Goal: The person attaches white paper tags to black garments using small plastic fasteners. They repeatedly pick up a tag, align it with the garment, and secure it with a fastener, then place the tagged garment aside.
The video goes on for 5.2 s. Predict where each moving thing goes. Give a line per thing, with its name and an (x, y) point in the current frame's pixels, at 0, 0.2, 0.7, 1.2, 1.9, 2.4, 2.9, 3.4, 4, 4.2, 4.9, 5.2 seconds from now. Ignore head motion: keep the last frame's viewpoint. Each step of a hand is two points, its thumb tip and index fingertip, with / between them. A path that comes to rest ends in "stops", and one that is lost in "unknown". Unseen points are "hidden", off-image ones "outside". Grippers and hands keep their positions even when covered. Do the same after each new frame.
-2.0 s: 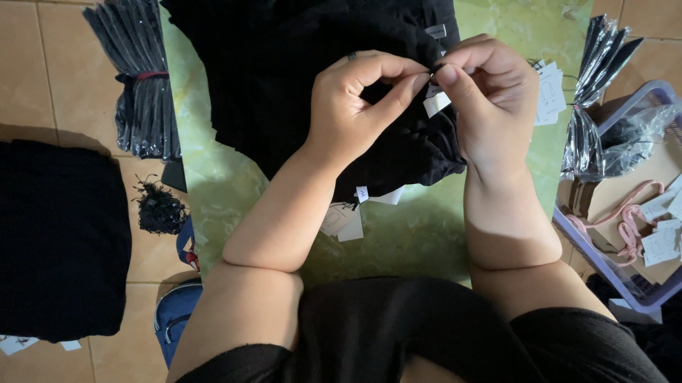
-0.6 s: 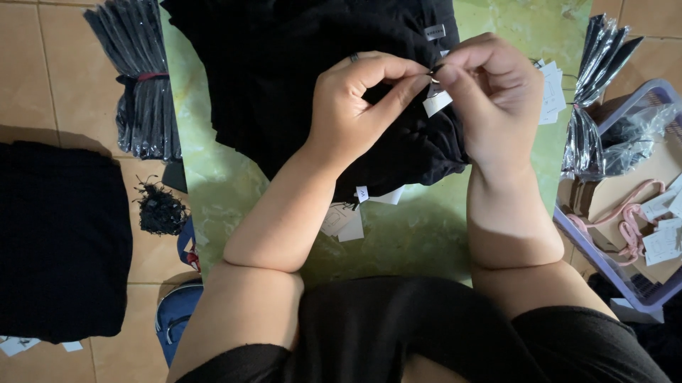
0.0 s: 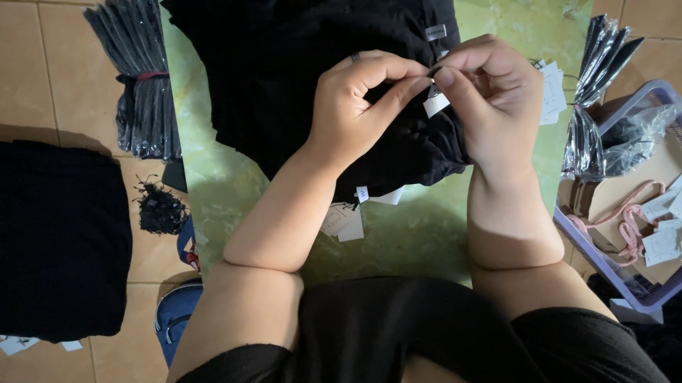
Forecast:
white paper tag with black string fastener: (436, 104) (434, 105) (431, 96) (445, 89) (336, 218) (370, 227) stops
white paper tag with black string fastener: hidden hidden hidden hidden (524, 133) (524, 133) (524, 133) (518, 119) (514, 118) (510, 115) (524, 165) (473, 120)
black garment: (390, 134) (392, 135) (395, 136) (398, 130) (365, 140) (406, 158) stops
left hand: (427, 81)/(424, 78) (428, 84)/(424, 80) (434, 98)/(418, 94) (403, 57)/(410, 56) (315, 243)/(292, 266) (493, 145)/(504, 130) (428, 58)/(438, 40) (432, 60)/(440, 50) (428, 64)/(434, 59) (429, 62)/(433, 60) (448, 93)/(469, 55) (446, 93)/(462, 63)
right hand: (439, 67)/(442, 70) (439, 73)/(444, 78) (432, 92)/(436, 98) (439, 124)/(448, 72) (370, 260)/(376, 256) (422, 257)/(397, 233) (505, 129)/(520, 122) (507, 134)/(520, 123) (493, 118)/(525, 110) (515, 137)/(525, 104) (523, 149)/(562, 184) (482, 112)/(495, 111)

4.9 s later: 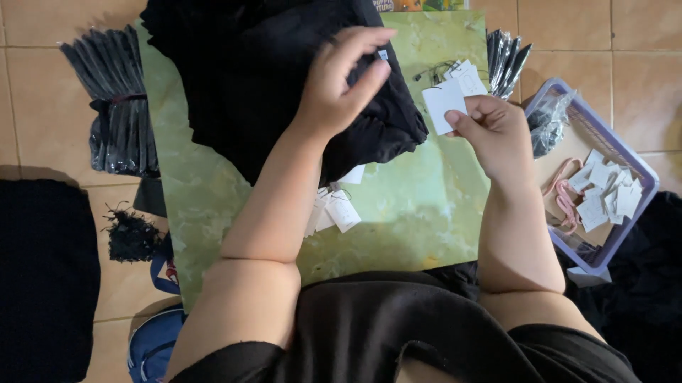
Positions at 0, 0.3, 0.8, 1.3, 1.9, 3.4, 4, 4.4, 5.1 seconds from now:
white paper tag with black string fastener: (444, 106) (397, 66) (418, 44) (404, 45) (407, 68) (396, 55) (397, 43) (379, 80) (370, 67)
black garment: (288, 64) (288, 64) (288, 64) (288, 64) (288, 64) (288, 64) (288, 64) (288, 64) (269, 52)
left hand: (382, 65)/(392, 36) (383, 70)/(391, 49) (380, 59)/(382, 57) (380, 63)/(380, 49) (388, 86)/(388, 92) (387, 75)/(392, 64) (367, 54)/(367, 60) (376, 61)/(361, 75) (361, 45)/(357, 33)
right hand: (450, 112)/(483, 134) (410, 77)/(420, 76) (429, 70)/(428, 79) (405, 78)/(420, 85) (399, 92)/(378, 84) (444, 60)/(443, 44) (451, 19)/(453, 26) (391, 34)/(399, 37) (384, 40)/(387, 51)

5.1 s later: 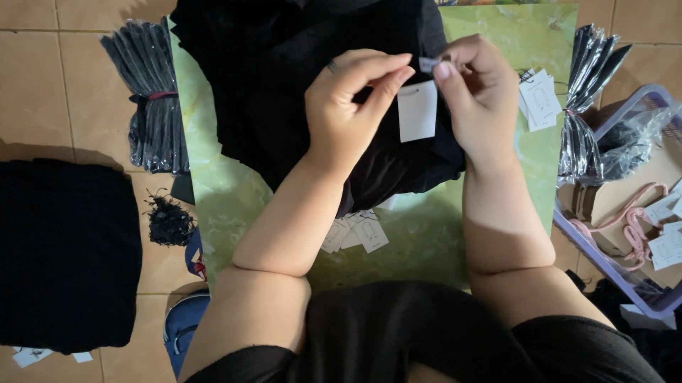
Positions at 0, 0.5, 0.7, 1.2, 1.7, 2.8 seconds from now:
white paper tag with black string fastener: (417, 112) (421, 119) (422, 122) stops
left hand: (409, 72)/(407, 59) (409, 77)/(414, 76) (405, 70)/(409, 71) stops
right hand: (440, 61)/(442, 72) (443, 71)/(433, 66) (429, 83)/(429, 81) (427, 81)/(427, 86) stops

